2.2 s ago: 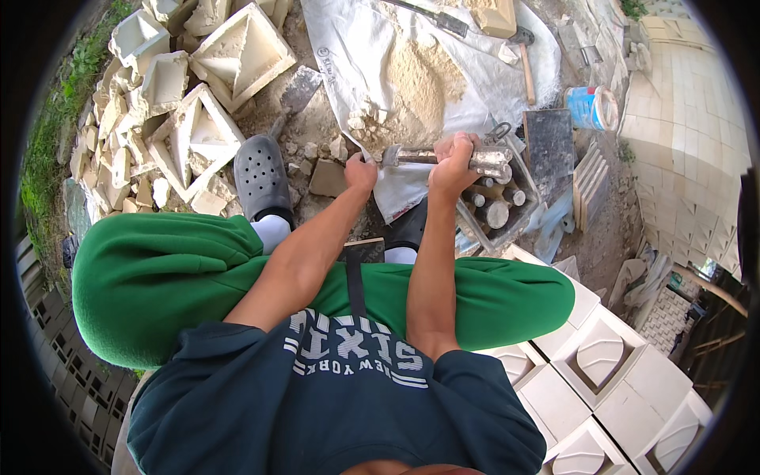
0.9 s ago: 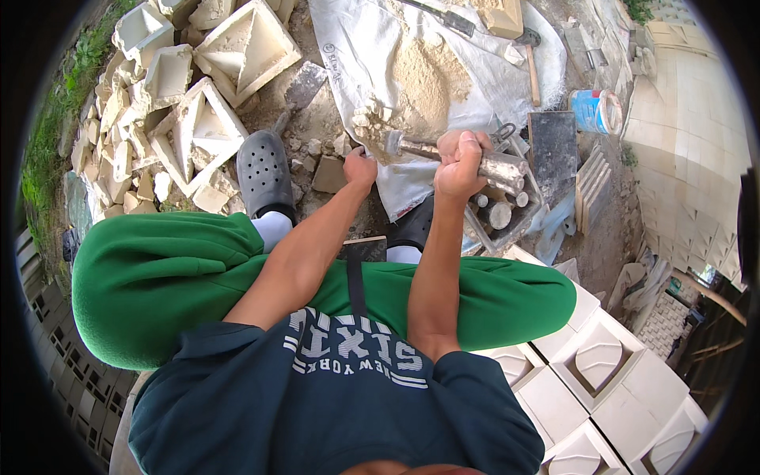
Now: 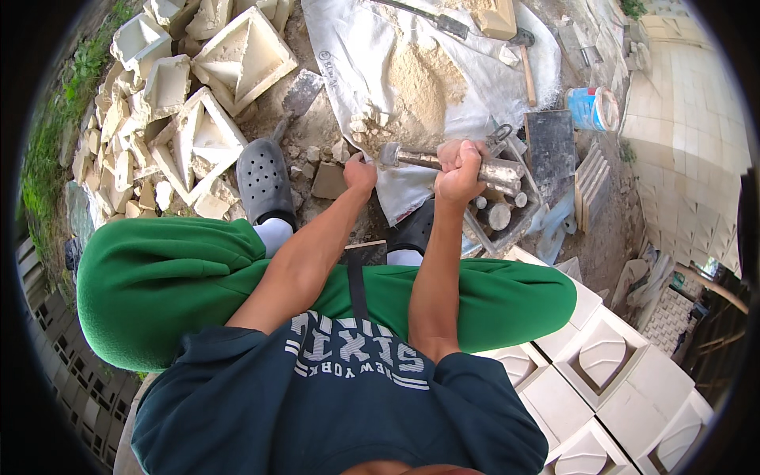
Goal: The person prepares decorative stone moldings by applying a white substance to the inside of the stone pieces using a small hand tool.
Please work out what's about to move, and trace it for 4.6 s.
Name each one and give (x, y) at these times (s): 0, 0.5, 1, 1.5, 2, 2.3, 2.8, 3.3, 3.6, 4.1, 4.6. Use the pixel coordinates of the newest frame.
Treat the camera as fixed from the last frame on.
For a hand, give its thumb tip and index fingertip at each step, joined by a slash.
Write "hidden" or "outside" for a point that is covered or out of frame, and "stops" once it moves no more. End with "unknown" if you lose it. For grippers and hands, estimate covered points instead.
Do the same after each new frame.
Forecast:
metal pounding tool: (452, 164) (463, 166) (460, 164) (461, 164) (444, 148) (463, 165) (483, 168) (429, 154) (455, 162) (442, 156) (446, 143)
white woven sack: (404, 97) (404, 95) (402, 94) (398, 87) (396, 79) (395, 79) (400, 87) stops
left hand: (370, 159)/(364, 155) (368, 156)/(362, 152) (367, 157)/(360, 151) (363, 158)/(357, 152) (361, 159)/(355, 152) (361, 156)/(356, 152) (369, 162)/(364, 159) (379, 172)/(375, 175) (367, 161)/(361, 157) (364, 159)/(359, 150) (368, 155)/(359, 145)
right hand: (466, 144)/(466, 165) (471, 146)/(468, 162) (460, 141)/(461, 161) (463, 140)/(462, 160) (445, 130)/(443, 145) (458, 137)/(455, 157) (487, 144)/(482, 162) (424, 135)/(419, 149) (460, 143)/(461, 162) (445, 137)/(448, 156) (453, 125)/(453, 142)

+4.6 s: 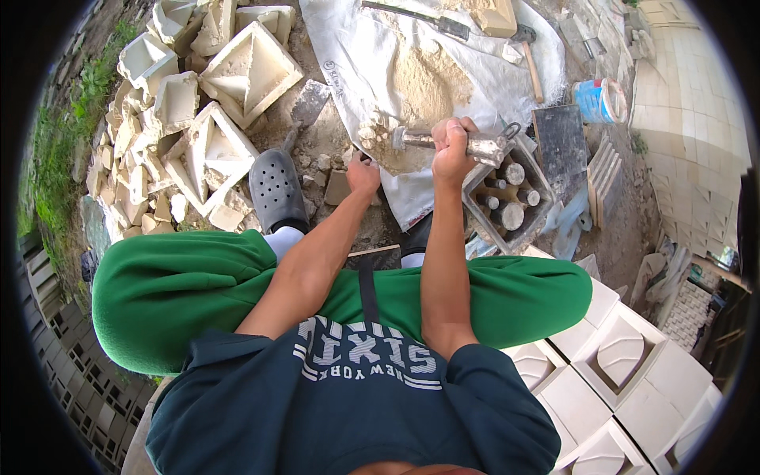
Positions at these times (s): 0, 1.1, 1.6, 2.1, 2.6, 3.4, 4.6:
metal pounding tool: (448, 144) (441, 148) (443, 160) (444, 152) (434, 153) (469, 167) (460, 163)
left hand: (376, 161)/(367, 152) (374, 156)/(367, 149) (382, 169)/(378, 164) (378, 165)/(374, 159) (378, 164)/(367, 150) stops
right hand: (453, 125)/(454, 142) (447, 132)/(450, 149) (450, 143)/(453, 160) (449, 136)/(449, 149) (441, 135)/(445, 153) (474, 142)/(473, 160) (468, 139)/(470, 157)

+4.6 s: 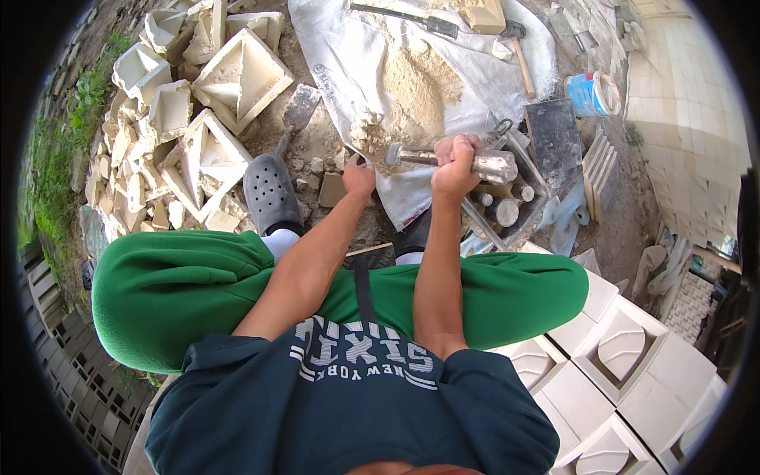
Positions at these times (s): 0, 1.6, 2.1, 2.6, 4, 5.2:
metal pounding tool: (451, 160) (491, 174) (436, 132) (447, 126) (430, 154) (444, 157)
right hand: (459, 135)/(462, 154) (504, 154)/(500, 173) (435, 110)/(431, 121) (454, 110)/(450, 124) (439, 137)/(441, 156) (452, 134)/(453, 154)

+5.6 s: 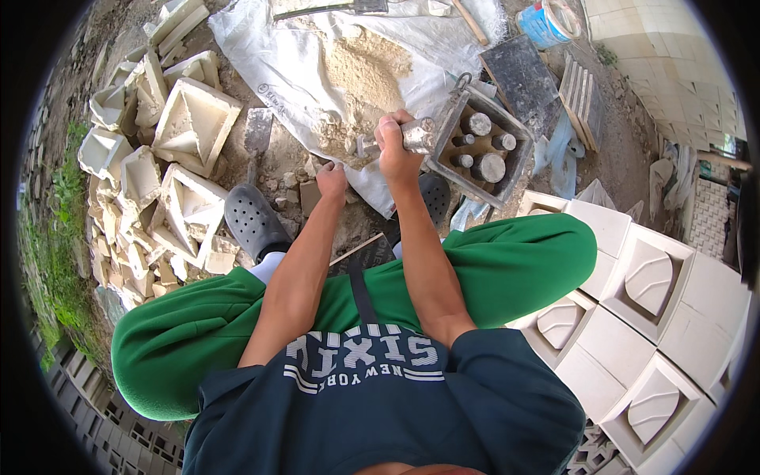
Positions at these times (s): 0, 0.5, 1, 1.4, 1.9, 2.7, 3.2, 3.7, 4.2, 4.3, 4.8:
metal pounding tool: (395, 140) (401, 144) (407, 148) (380, 136) (364, 159) (332, 184) (397, 142) (382, 139) (375, 143) (383, 145) (403, 146)
white woven sack: (344, 90) (332, 84) (338, 81) (335, 77) (337, 83) (345, 87) (356, 96) (353, 91) (351, 92) (346, 94) (354, 98)
left hand: (341, 164)/(336, 163) (332, 163)/(329, 163) (340, 157)/(337, 158) (341, 156)/(341, 158) (338, 157)/(340, 159) (318, 169)/(324, 170) (338, 163)/(335, 162) (338, 158)/(334, 154) (345, 159)/(342, 159) stops
right hand: (387, 122)/(393, 136) (387, 128)/(384, 143) (394, 126)/(391, 140) (373, 125)/(376, 129) (347, 145)/(356, 151) (312, 187)/(321, 176) (403, 121)/(410, 138) (392, 110)/(402, 127) (380, 122)/(393, 136) (390, 118)/(403, 134) (420, 114)/(426, 134)

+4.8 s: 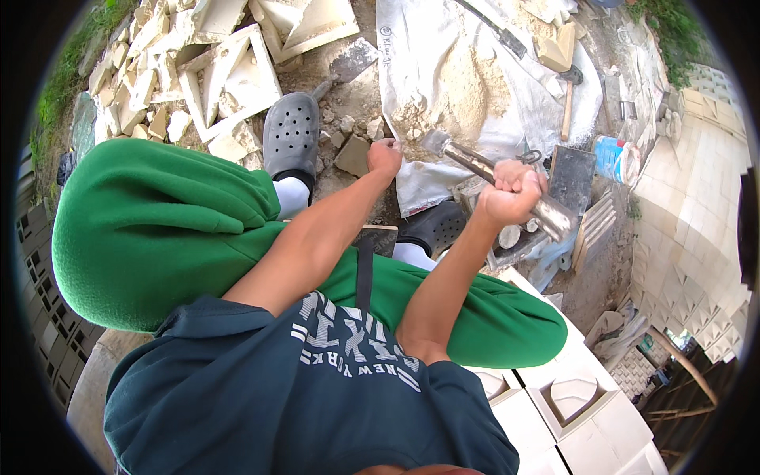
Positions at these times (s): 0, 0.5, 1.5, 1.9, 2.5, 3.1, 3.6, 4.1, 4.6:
metal pounding tool: (499, 178) (508, 186) (510, 188) (493, 176) (507, 182) (482, 163) (479, 156) (482, 155) (509, 180)
left hand: (399, 141)/(396, 139) (397, 139)/(393, 136) (392, 139)/(389, 137) (387, 134)/(385, 133) (387, 133)/(387, 132) (386, 131)/(385, 136) (390, 138)/(390, 139) (388, 130)/(389, 132) (402, 153)/(397, 153)
right hand: (531, 168)/(522, 184) (533, 173)/(524, 191) (524, 170)/(514, 183) (504, 153)/(498, 171) (513, 158)/(507, 176) (498, 148)/(493, 166) (492, 139)/(485, 153) (492, 135)/(488, 154) (525, 167)/(516, 182)

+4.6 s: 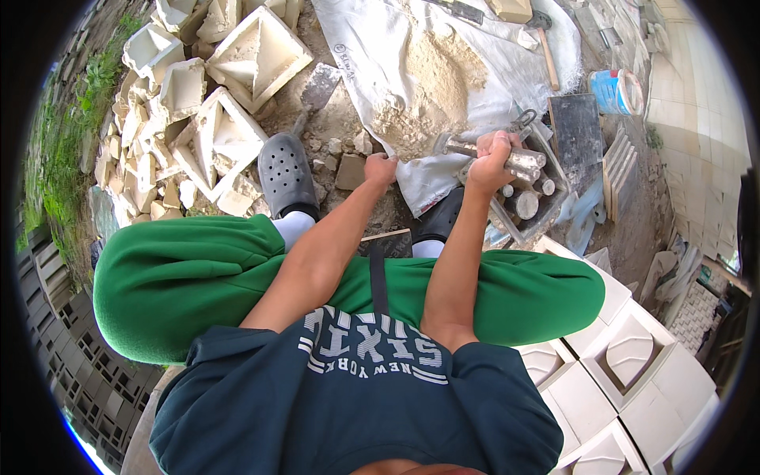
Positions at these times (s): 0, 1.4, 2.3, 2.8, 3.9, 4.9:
metal pounding tool: (490, 153) (460, 129) (436, 128) (439, 134) (475, 148) (482, 142)
left hand: (396, 159)/(393, 160) (389, 147)/(383, 142) (387, 150)/(380, 136) (386, 153)/(378, 135) (379, 117)/(369, 109) (392, 144)/(386, 135)
right hand: (502, 135)/(499, 153) (471, 115)/(472, 134) (433, 109)/(440, 126) (442, 117)/(448, 135) (489, 128)/(489, 148) (499, 123)/(497, 144)

